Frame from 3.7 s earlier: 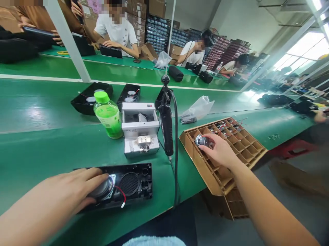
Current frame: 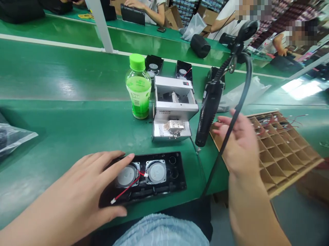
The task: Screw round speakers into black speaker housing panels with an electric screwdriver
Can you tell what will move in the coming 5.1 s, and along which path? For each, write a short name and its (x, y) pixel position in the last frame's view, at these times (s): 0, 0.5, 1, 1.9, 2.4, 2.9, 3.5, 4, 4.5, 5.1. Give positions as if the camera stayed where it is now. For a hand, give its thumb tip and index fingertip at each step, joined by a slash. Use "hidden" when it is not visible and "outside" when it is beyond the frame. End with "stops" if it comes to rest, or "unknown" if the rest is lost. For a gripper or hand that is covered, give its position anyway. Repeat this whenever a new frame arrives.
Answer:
black electric screwdriver: (210, 111) (251, 111) (299, 83) (244, 74) (260, 139) (228, 134) (218, 143) (258, 148) (237, 89) (253, 94)
left hand: (120, 197)/(129, 157) (152, 178)/(160, 170) (150, 179)/(158, 168) (152, 182)/(161, 166) (153, 181)/(160, 168) (153, 180)/(160, 166) (156, 178)/(161, 172) (155, 181)/(160, 170) stops
right hand: (221, 127)/(229, 112) (254, 114)/(226, 105) outside/(258, 71) (274, 76)/(204, 71) unknown

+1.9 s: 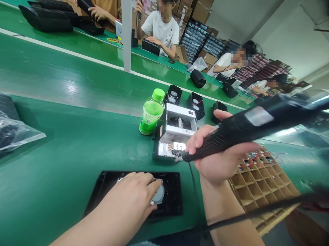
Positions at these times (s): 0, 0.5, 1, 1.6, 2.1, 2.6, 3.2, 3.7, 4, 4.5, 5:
black electric screwdriver: (242, 128) (253, 176) (231, 167) (223, 173) (252, 182) (237, 137) (248, 144) (263, 179) (240, 212) (225, 207) (221, 233)
left hand: (149, 201)/(160, 186) (150, 201)/(158, 187) (151, 199)/(159, 185) (154, 198)/(160, 191) (152, 201)/(158, 189) (152, 202)/(158, 189) (151, 202)/(159, 189) (150, 201)/(159, 187) (153, 198)/(160, 190) (154, 199)/(156, 196) (155, 202)/(157, 198)
right hand: (259, 136)/(213, 115) (309, 204)/(233, 149) (246, 180)/(208, 149) (223, 200)/(189, 155) outside/(248, 141) (275, 157)/(215, 121) (287, 161)/(219, 124) outside/(263, 137) (282, 225)/(239, 179) (286, 226)/(221, 179) (213, 219)/(199, 210)

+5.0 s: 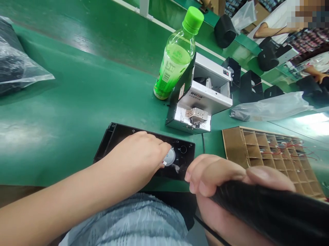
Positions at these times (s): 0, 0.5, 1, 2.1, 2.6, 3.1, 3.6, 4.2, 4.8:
black electric screwdriver: (270, 208) (287, 237) hidden outside outside outside hidden hidden (212, 112)
left hand: (161, 163)/(164, 160) (161, 166)/(170, 155) (159, 176)/(165, 170) (153, 177)/(166, 170) (153, 177)/(165, 170) (155, 178)/(164, 170) (155, 179)/(163, 170) (157, 181)/(166, 168) (158, 182)/(166, 168)
right hand: (248, 190)/(234, 176) (252, 210)/(253, 187) unknown

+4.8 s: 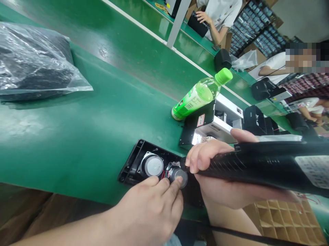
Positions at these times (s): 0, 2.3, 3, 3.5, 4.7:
black electric screwdriver: (262, 165) hidden (262, 229) (262, 234) hidden
black speaker housing panel: (161, 172) (174, 172) stops
left hand: (174, 204)/(180, 190) (169, 191)/(168, 178) (170, 192)/(168, 179) (169, 193)/(168, 179) (167, 196)/(166, 182)

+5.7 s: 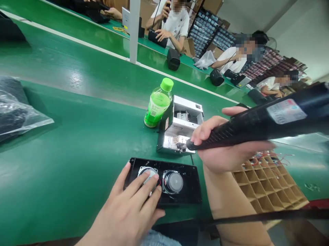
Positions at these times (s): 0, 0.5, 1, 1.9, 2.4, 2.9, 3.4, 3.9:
black electric screwdriver: (257, 124) (264, 148) (228, 145) (220, 145) (218, 141) (221, 140) (206, 146) (210, 145)
left hand: (164, 203)/(161, 190) (148, 186)/(148, 174) (150, 185)/(151, 178) (148, 185)/(151, 180) stops
right hand: (286, 126)/(231, 111) outside/(251, 115) (252, 165)/(198, 135) (243, 167)/(192, 135) (239, 156)/(194, 134) (242, 156)/(194, 134) (216, 169)/(177, 141) (223, 170)/(192, 134)

